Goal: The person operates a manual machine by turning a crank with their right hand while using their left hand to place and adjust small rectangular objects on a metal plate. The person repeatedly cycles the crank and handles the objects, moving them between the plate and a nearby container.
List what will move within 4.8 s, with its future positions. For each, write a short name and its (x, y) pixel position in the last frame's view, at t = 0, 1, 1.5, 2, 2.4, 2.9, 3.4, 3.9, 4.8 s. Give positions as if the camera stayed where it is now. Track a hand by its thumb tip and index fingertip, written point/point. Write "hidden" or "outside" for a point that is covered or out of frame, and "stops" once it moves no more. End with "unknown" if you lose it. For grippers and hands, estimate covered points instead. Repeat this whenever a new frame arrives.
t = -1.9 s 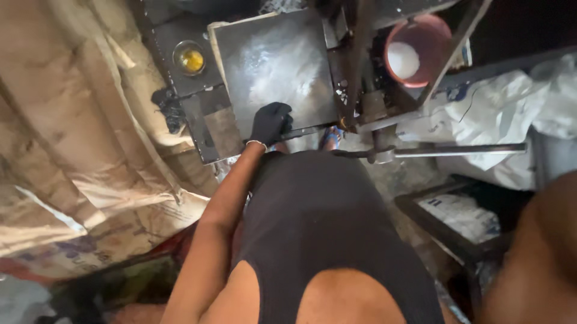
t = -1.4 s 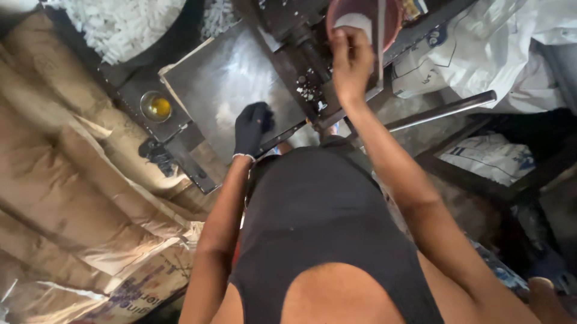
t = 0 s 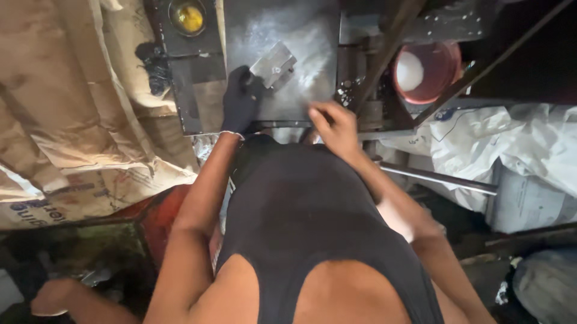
steel mold block with pins: (271, 63) (267, 58) (267, 58) (277, 56) (275, 80) (293, 70) (302, 74) (307, 74) (266, 62)
flat steel mold half: (282, 73) (295, 77) hidden hidden hidden hidden hidden hidden hidden
left hand: (258, 81)/(246, 69) (297, 86)/(289, 70) (331, 39)/(332, 27) (299, 41)/(298, 33) (280, 104)/(266, 57) (294, 64)/(307, 34) (297, 93)/(308, 50) (297, 93)/(309, 55) (266, 71)/(264, 31)
right hand: (314, 110)/(316, 99) (328, 110)/(330, 98) (396, 90)/(400, 86) (396, 94)/(398, 91) (391, 93)/(394, 88) (392, 94)/(394, 91) (395, 89)/(398, 88) (394, 93)/(397, 89) (325, 111)/(325, 106)

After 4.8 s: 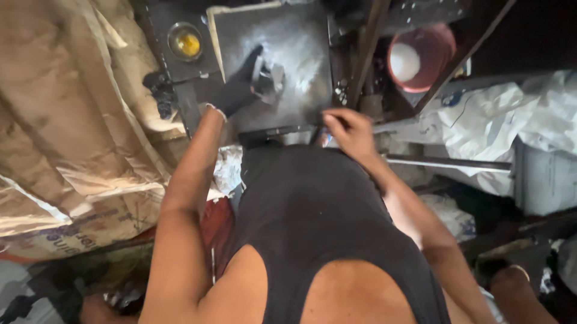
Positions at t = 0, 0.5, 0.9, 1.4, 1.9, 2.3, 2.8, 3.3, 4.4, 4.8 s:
steel mold block with pins: (268, 77) (264, 82) (263, 82) (260, 80) (243, 85) (248, 94) (266, 94) (271, 87) (272, 76) (275, 77)
flat steel mold half: hidden hidden hidden hidden hidden hidden hidden hidden (293, 90) (282, 85)
white molded plastic piece: hidden hidden (276, 92) (292, 29) outside hidden hidden hidden hidden hidden
left hand: (269, 87)/(262, 49) (255, 62)/(249, 53) (253, 60)/(248, 51) (237, 87)/(233, 71) (249, 109)/(223, 81) (257, 103)/(238, 85) (270, 112)/(250, 97) (344, 57)/(334, 33) (262, 87)/(256, 71) (280, 97)/(260, 68)
right hand: (330, 117)/(330, 112) (274, 85)/(273, 92) (284, 96)/(285, 99) (296, 48)/(291, 49) outside (268, 84)/(250, 67) (284, 100)/(271, 84) (392, 92)/(395, 88) (282, 91)/(297, 75) (314, 111)/(313, 106)

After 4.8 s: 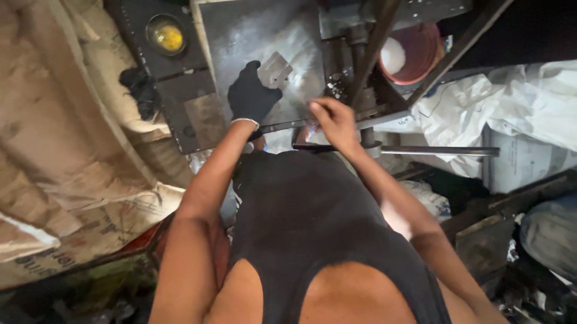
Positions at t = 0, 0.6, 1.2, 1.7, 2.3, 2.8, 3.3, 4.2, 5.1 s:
steel crank bar: (397, 150) (397, 150) (397, 150) (402, 145) (381, 136) (386, 142) (401, 143) (458, 162) (458, 162)
left hand: (280, 91)/(258, 62) (331, 30)/outside (346, 29)/(336, 3) (276, 77)/(278, 73) (303, 128)/(302, 123) (309, 156)/(296, 155) (318, 144)/(312, 133) (391, 80)/(388, 80) (394, 89)/(390, 91)
right hand: (317, 105)/(315, 100) (376, 84)/(379, 82) (382, 80)/(384, 85) (403, 138)/(408, 135) (319, 128)/(321, 129) (508, 105)/(490, 112) (489, 100)/(482, 114) unknown

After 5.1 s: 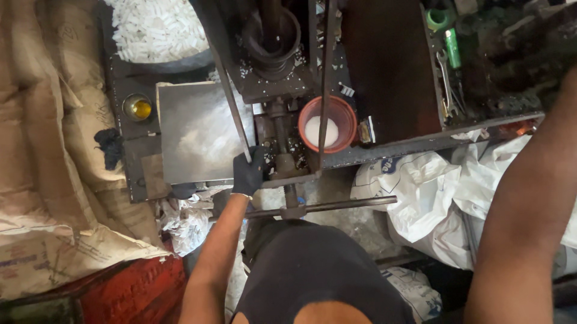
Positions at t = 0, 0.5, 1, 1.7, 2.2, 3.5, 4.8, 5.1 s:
steel crank bar: (305, 209) (305, 209) (305, 209) (305, 209) (300, 207) (314, 203) (317, 210) (317, 210)
left hand: (262, 149)/(267, 151) (267, 147)/(271, 151) (269, 149)/(272, 155) (242, 185)/(236, 176) (236, 212)/(228, 194) (222, 156)/(226, 161) (234, 94)/(222, 73) (192, 131)/(175, 113)

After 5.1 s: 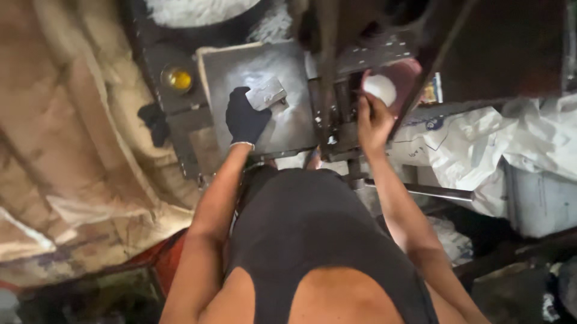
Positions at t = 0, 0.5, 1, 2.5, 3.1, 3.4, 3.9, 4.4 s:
steel mold block with pins: (265, 94) (244, 103) (244, 103) (243, 117) (259, 109) (266, 106) (275, 105) (243, 108)
flat steel mold half: (273, 101) (259, 115) (268, 125) hidden hidden hidden hidden hidden
left hand: (267, 107)/(248, 88) (231, 137)/(231, 134) (265, 153)/(253, 131) (254, 141)/(232, 95) (246, 85)/(265, 81) (268, 133)/(263, 75) (274, 118)/(277, 85) (240, 116)/(232, 77)
right hand: (364, 101)/(363, 94) (245, 130)/(270, 92) (257, 143)/(278, 104) (342, 114)/(345, 113) (347, 115)/(349, 113) (347, 115)/(349, 111) (347, 115)/(349, 112) (299, 144)/(300, 140)

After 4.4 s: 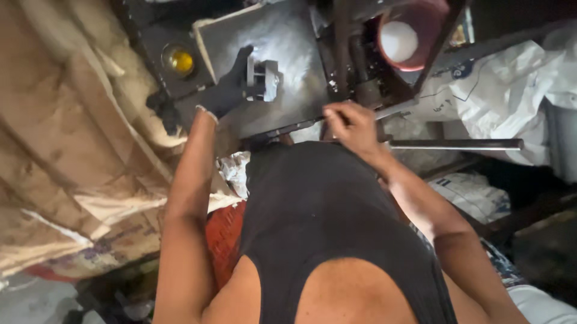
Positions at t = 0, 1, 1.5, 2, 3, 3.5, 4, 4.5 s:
steel mold block with pins: (261, 79) (260, 82) (244, 86) (233, 83) (258, 77) (258, 77) (258, 77) (266, 71)
flat steel mold half: hidden hidden hidden hidden hidden hidden (289, 86) (267, 80)
white molded plastic piece: hidden (279, 93) outside hidden hidden hidden hidden hidden
left hand: (259, 89)/(245, 45) (238, 65)/(242, 60) (250, 115)/(217, 88) (240, 110)/(204, 83) (313, 98)/(306, 81) (321, 40)/(320, 23) (256, 111)/(247, 101) (269, 91)/(241, 65)
right hand: (329, 111)/(330, 106) (289, 95)/(289, 99) outside outside (367, 88)/(368, 86) (373, 79)/(375, 79) (285, 96)/(301, 67) (280, 94)/(280, 83)

